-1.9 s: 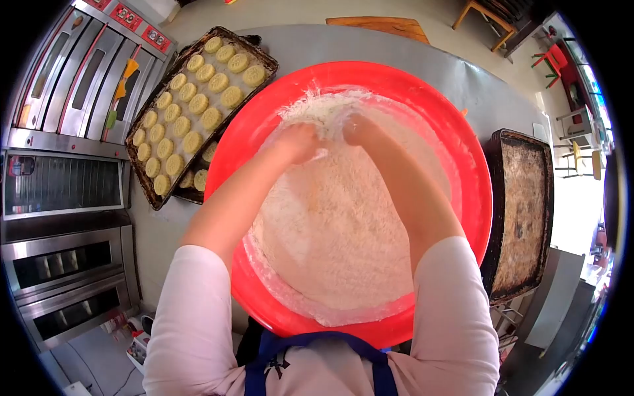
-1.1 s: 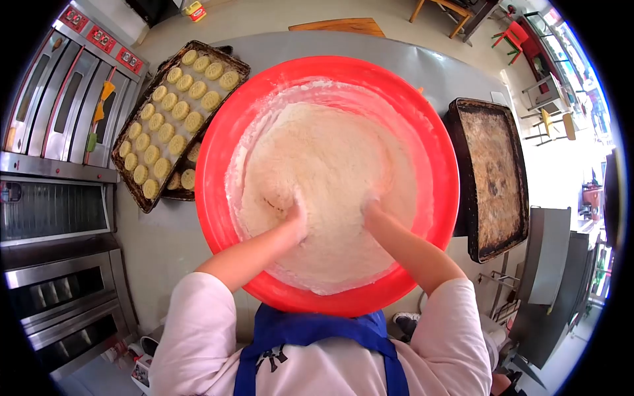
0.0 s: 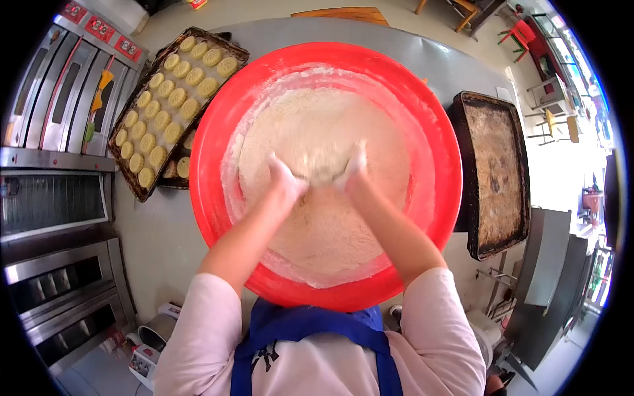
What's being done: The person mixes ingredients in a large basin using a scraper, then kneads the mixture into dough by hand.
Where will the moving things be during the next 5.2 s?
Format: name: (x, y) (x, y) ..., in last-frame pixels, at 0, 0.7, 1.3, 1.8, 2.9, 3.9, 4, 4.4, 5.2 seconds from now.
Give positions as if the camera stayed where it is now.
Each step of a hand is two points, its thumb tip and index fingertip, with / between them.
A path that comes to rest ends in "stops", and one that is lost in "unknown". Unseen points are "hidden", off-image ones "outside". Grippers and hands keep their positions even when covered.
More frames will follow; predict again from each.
left hand: (277, 151)/(301, 148) (310, 222)/(303, 230) (277, 166)/(278, 170) (322, 227)/(320, 234) (322, 242)/(322, 213) (314, 160)/(301, 151) (314, 199)/(306, 183) (319, 243)/(324, 225) (314, 138)/(303, 133)
right hand: (362, 142)/(331, 148) (365, 214)/(358, 218) (393, 130)/(386, 139) (346, 221)/(345, 225) (334, 228)/(332, 223) (329, 154)/(327, 150) (328, 188)/(326, 184) (335, 232)/(329, 223) (325, 132)/(326, 129)

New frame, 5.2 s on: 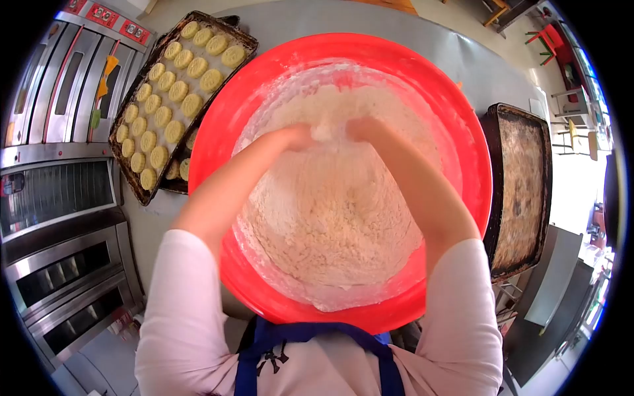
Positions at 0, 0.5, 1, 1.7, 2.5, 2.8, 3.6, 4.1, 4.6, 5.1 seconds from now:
flour and dough mixture: (335, 188) (336, 187) (335, 196) (341, 196) (345, 191) (341, 191) (345, 196) (341, 189) (343, 199) (340, 189)
left hand: (331, 151)/(319, 140) (325, 126)/(316, 114) (324, 229)/(313, 215) (279, 177)/(279, 178) (286, 120)/(279, 113) (279, 199)/(275, 197) (279, 143)/(275, 144) (307, 207)/(313, 211) (279, 145)/(275, 144) (307, 217)/(318, 219)
right hand: (345, 139)/(345, 134) (339, 110)/(343, 107) (342, 215)/(344, 208) (414, 153)/(413, 153) (392, 107)/(389, 104) (412, 165)/(414, 159) (424, 148)/(412, 151) (374, 206)/(362, 209) (421, 149)/(418, 145) (363, 227)/(354, 224)

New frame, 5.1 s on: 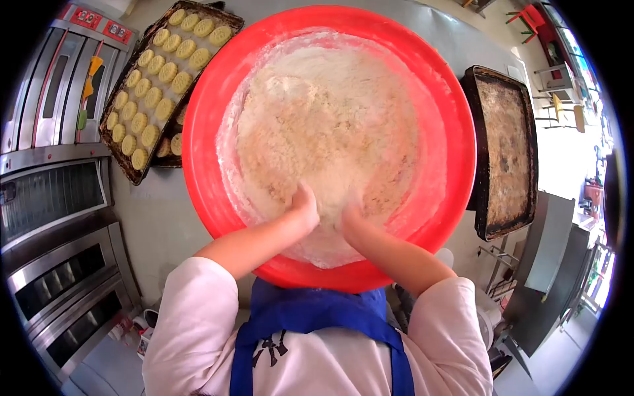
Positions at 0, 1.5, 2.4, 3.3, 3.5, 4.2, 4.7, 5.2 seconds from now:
left hand: (298, 178)/(309, 182) (276, 76)/(296, 80) (327, 190)/(306, 172) (318, 82)/(316, 76) (318, 65)/(300, 60) (314, 164)/(302, 155) (279, 118)/(272, 104) (336, 160)/(325, 163)
right hand: (354, 181)/(344, 181) (364, 91)/(340, 86) (339, 162)/(339, 157) (316, 71)/(319, 68) (312, 58)/(314, 56) (331, 150)/(334, 152) (376, 94)/(375, 80) (350, 128)/(354, 140)

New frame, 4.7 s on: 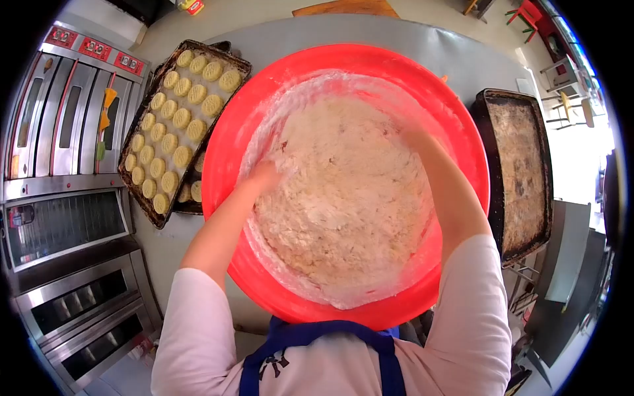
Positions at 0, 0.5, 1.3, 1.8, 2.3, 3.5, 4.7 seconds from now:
flour and dough mixture: (342, 190) (349, 196) (358, 195) (339, 208) (347, 204) (348, 201) (339, 196)
left hand: (294, 169)/(287, 153) (352, 212)/(342, 211) (376, 143)/(362, 141) (326, 281)/(318, 261) (323, 247)/(320, 232) (307, 191)/(345, 188) (292, 204)/(330, 201)
right hand: (389, 134)/(388, 118) (365, 180)/(369, 187) (372, 170)/(373, 168) (344, 267)/(346, 252) (341, 241)/(349, 233) (395, 173)/(364, 181) (382, 206)/(344, 204)

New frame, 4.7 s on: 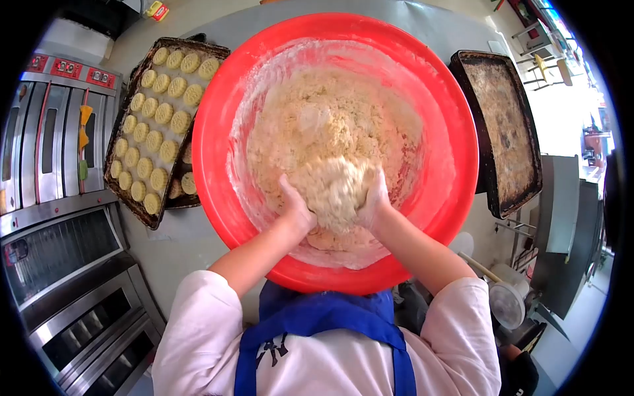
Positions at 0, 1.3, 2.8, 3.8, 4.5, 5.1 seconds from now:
flour and dough mixture: (332, 158) (336, 150) (337, 144) (333, 150) (335, 152) (338, 151)
left hand: (287, 174)/(323, 165) (284, 133)/(321, 130) (338, 169)/(324, 163) (298, 147)/(304, 158) (359, 247)/(340, 221) (316, 200)/(292, 198)
right hand: (376, 162)/(339, 165) (377, 130)/(340, 130) (350, 160)/(355, 159) (320, 154)/(324, 160) (375, 223)/(373, 210) (374, 198)/(374, 202)

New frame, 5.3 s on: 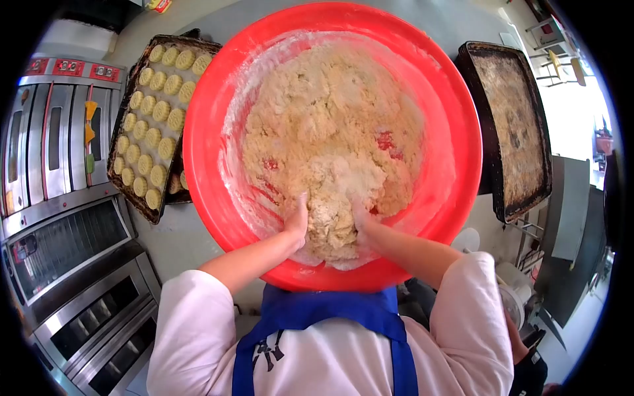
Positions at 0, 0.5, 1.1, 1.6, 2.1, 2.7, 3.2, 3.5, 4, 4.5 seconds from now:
flour and dough mixture: (333, 147) (339, 155) (333, 140) (337, 145) (343, 138) (332, 139) (318, 148) (323, 139) (323, 124) (319, 131)
left hand: (304, 190)/(308, 194) (314, 117)/(353, 130) (290, 142)/(306, 152) (301, 105)/(337, 118) (346, 43)/(376, 66) (331, 217)/(305, 204) (291, 142)/(314, 140) (303, 69)/(302, 69) (316, 45)/(313, 60) (326, 139)/(314, 120)
right hand: (346, 194)/(327, 206) (416, 143)/(373, 145) (379, 146)/(388, 157) (407, 128)/(368, 140) (353, 86)/(360, 96) (354, 203)/(373, 192) (350, 143)/(315, 154) (371, 71)/(371, 74) (313, 42)/(326, 55) (322, 130)/(343, 113)

